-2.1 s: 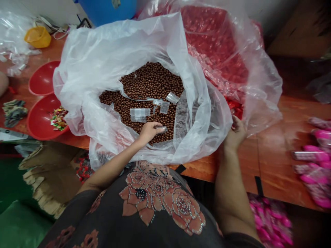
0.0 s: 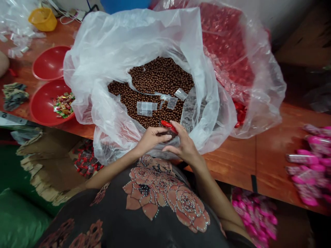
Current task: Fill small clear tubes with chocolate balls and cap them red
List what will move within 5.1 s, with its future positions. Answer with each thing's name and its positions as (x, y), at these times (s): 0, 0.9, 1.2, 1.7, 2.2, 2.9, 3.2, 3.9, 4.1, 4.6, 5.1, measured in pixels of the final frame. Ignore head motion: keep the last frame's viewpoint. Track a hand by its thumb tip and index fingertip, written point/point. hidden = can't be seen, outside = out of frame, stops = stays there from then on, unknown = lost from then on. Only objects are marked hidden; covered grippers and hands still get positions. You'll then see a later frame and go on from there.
small clear tube: (167, 134) (164, 136) (156, 132) (158, 134) (163, 139) (148, 121) (127, 119) (135, 134) (140, 131) (144, 135) (152, 137)
red flip cap: (169, 127) (165, 126) (157, 122) (159, 125) (164, 129) (148, 111) (127, 110) (137, 125) (141, 123) (145, 127) (153, 126)
left hand: (172, 138)/(175, 133) (155, 117)/(176, 125) (148, 112)/(169, 117) (148, 114)/(171, 118) (158, 120)/(172, 122) (139, 101)/(156, 104) (116, 100)/(133, 99) (128, 115)/(144, 113) (134, 115)/(148, 112) (138, 120)/(150, 115) (148, 121)/(158, 116)
right hand: (165, 145)/(172, 123) (161, 142)/(165, 123) (169, 129)/(167, 121) (172, 123)/(171, 119) (170, 132)/(167, 123) (155, 137)/(152, 136) (130, 150)/(131, 152) (151, 126)/(149, 126) (158, 123)/(157, 123) (154, 124)/(151, 122) (150, 144)/(157, 120)

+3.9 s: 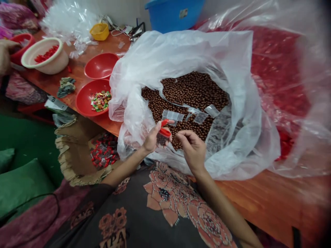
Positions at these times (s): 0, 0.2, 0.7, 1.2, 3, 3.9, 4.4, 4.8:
small clear tube: (162, 139) (166, 138) (169, 142) (178, 146) hidden hidden hidden hidden
red flip cap: (165, 131) (169, 130) (172, 134) (181, 135) hidden hidden hidden hidden
small clear tube: (173, 121) (173, 121) (173, 121) (173, 121) (173, 123) (178, 132) (181, 131) (184, 132)
left hand: (160, 120)/(173, 121) (165, 121)/(177, 121) (168, 127)/(178, 124) (177, 130)/(186, 127) (168, 127)/(170, 120) (181, 133)/(177, 130) (179, 131)/(181, 129) (181, 133)/(183, 130)
right hand: (180, 135)/(177, 135) (185, 133)/(183, 133) (179, 134)/(176, 131) (174, 153)/(189, 132) (252, 141)/(253, 133) (290, 150)/(296, 144) unknown

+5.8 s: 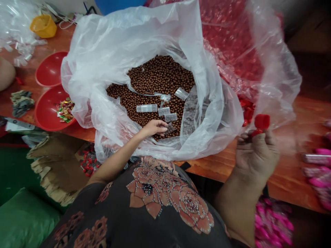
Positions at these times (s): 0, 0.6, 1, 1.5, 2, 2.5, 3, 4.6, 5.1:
small clear tube: (169, 128) (170, 131) (169, 135) (169, 136) (168, 141) (161, 142) (166, 146) hidden hidden
red flip cap: (260, 125) (183, 126) (174, 128) (174, 132) (171, 133) (167, 134) (167, 137) hidden hidden
small clear tube: (164, 111) (164, 111) (164, 111) (164, 111) (164, 111) (164, 111) (164, 111) (155, 120) (146, 124)
left hand: (166, 130)/(167, 127) (167, 134)/(168, 130) (167, 137)/(169, 134) (167, 138)/(168, 134) (168, 135)/(169, 135) (159, 126)/(170, 128) (165, 128)/(170, 141) (143, 124)/(153, 124) (147, 124)/(145, 124)
right hand: (253, 132)/(262, 127) (186, 131)/(186, 123) (179, 134)/(178, 127) (179, 137)/(174, 128) (165, 146)/(171, 130) (169, 143)/(173, 132) (160, 151)/(166, 131) unknown

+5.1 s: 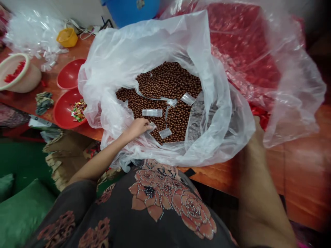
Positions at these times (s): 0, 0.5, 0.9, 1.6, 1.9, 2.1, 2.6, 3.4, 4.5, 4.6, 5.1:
small clear tube: (152, 127) (161, 122) (163, 123) (171, 128) (177, 125) (178, 125) (174, 126) (171, 127) (173, 134) stops
red flip cap: hidden hidden (290, 136) (258, 140) (255, 144) (249, 141) (220, 136) (195, 125) (192, 125) (191, 125) (177, 127)
left hand: (152, 127)/(151, 127) (163, 123)/(161, 122) (162, 125)/(161, 121) (169, 128)/(171, 126) (176, 126)/(178, 122) (176, 129)/(179, 122) (172, 130)/(172, 123) (170, 135)/(171, 124) (169, 138)/(174, 129) stops

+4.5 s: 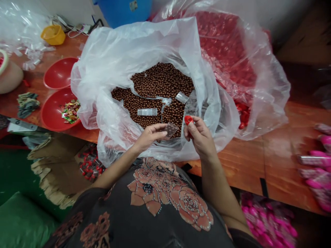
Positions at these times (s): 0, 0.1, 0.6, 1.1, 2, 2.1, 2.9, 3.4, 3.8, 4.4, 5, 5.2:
small clear tube: (172, 130) (170, 129) (170, 130) (171, 132) (163, 138) (165, 139) (164, 134) (139, 124) stops
red flip cap: (189, 120) (188, 120) (175, 123) (174, 126) (169, 130) (167, 130) (158, 133) (142, 119) stops
small clear tube: hidden hidden hidden hidden hidden hidden hidden (164, 130) (161, 127) (172, 128) stops
red flip cap: hidden hidden hidden hidden hidden hidden hidden hidden hidden hidden (261, 127) (241, 129)
left hand: (168, 133)/(171, 125) (168, 135)/(170, 125) (167, 135)/(169, 125) (167, 133)/(167, 126) (159, 120)/(171, 122) (160, 121)/(174, 124) (158, 125)/(162, 125) (159, 134)/(169, 134) (165, 123)/(159, 120) (175, 129)/(173, 126) (173, 132)/(173, 126) (171, 133)/(171, 126)
right hand: (189, 123)/(186, 120) (188, 123)/(185, 120) (179, 127)/(174, 120) (164, 140)/(170, 121) (175, 130)/(177, 126) (172, 132)/(174, 126) (163, 146)/(165, 128) unknown

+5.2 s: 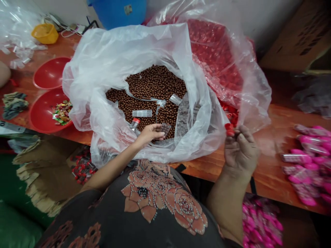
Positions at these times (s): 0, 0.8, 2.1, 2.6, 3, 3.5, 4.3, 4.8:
small clear tube: (165, 129) (163, 132) (162, 136) (162, 144) (159, 144) (159, 145) hidden hidden
red flip cap: (230, 130) (225, 130) (166, 132) (163, 137) (166, 137) (161, 138) (135, 122) hidden
left hand: (165, 134)/(165, 128) (163, 135)/(164, 130) (161, 140)/(163, 133) (160, 128)/(169, 133) (157, 127)/(168, 131) (160, 130)/(167, 136) (139, 127)/(136, 120) (70, 158)/(60, 155)
right hand: (235, 134)/(238, 128) (215, 129)/(220, 124) (168, 141)/(165, 130) (157, 149)/(160, 133) (171, 138)/(173, 133) (155, 150)/(159, 132) (164, 141)/(165, 129) (171, 132)/(171, 123)

